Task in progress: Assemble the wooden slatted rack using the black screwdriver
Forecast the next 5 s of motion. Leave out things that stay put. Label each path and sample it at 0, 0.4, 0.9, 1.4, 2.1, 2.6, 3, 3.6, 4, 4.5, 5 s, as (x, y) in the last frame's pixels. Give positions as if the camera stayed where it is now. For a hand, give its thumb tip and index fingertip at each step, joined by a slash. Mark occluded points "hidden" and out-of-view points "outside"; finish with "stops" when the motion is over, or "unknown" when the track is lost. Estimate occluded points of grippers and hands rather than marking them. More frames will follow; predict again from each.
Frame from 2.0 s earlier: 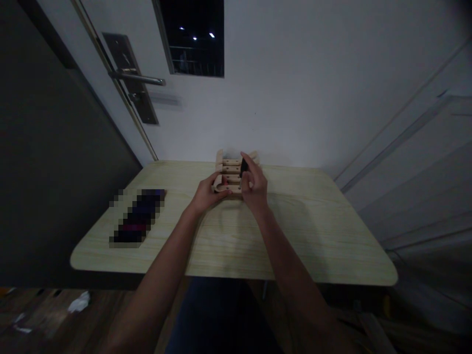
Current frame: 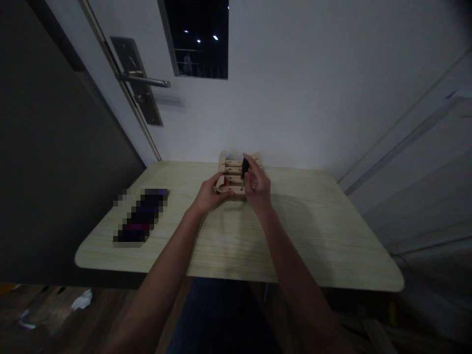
right hand: (247, 173)/(244, 156) (243, 173)/(246, 154) (243, 175)/(246, 158) (240, 174)/(241, 157) (239, 174)/(242, 158) (239, 174)/(244, 156) (243, 174)/(245, 155) (239, 175)/(244, 156) (243, 174)/(246, 156) (242, 173)/(247, 155) (238, 174)/(243, 157)

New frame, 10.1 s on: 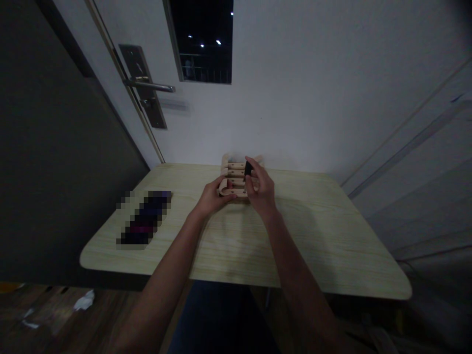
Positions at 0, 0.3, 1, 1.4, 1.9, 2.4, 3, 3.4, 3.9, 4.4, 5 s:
black screwdriver: (248, 172) (249, 172) (250, 172) (248, 172) (250, 173) (250, 173) (248, 174) (243, 171) (236, 169) (229, 168) (233, 169)
left hand: (236, 196)/(232, 186) (236, 196)/(231, 187) (236, 196)/(232, 186) (237, 196)/(232, 185) (236, 196)/(232, 187) (236, 196)/(233, 184) (235, 194)/(230, 181) (238, 193)/(234, 185) (223, 184)/(228, 174) (222, 174)/(222, 169) (221, 175)/(221, 171)
right hand: (247, 176)/(246, 159) (246, 175)/(247, 160) (246, 175)/(249, 158) (247, 176)/(246, 160) (249, 176)/(248, 159) (250, 176)/(248, 159) (248, 171)/(245, 162) (241, 173)/(236, 167) (235, 176)/(232, 175) (228, 168)/(221, 167) (228, 169)/(233, 170)

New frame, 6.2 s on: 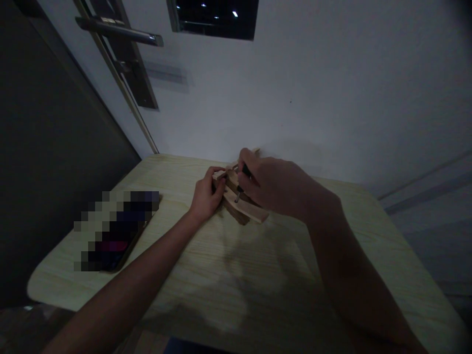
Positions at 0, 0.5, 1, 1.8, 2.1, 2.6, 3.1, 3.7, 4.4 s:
right hand: (238, 175)/(243, 170) (236, 170)/(247, 174) (241, 171)/(246, 175) (247, 182)/(247, 179) (234, 174)/(248, 173) (240, 174)/(244, 171) (236, 177)/(240, 164) (245, 173)/(241, 171) (237, 172)/(235, 166)

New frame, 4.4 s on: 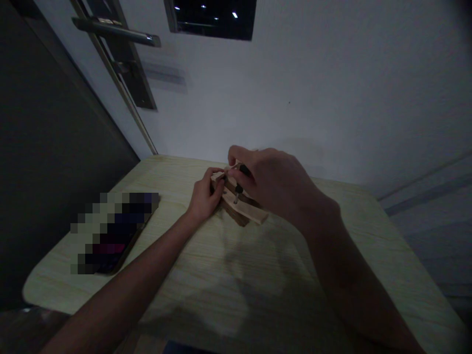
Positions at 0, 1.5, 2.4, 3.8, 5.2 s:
left hand: (225, 181)/(224, 174) (225, 182)/(225, 174) (243, 198)/(239, 190) (240, 199)/(239, 198) (241, 199)/(238, 197)
right hand: (236, 173)/(234, 167) (242, 175)/(242, 173) (237, 166)/(253, 174) (239, 173)/(233, 177) (230, 173)/(244, 172)

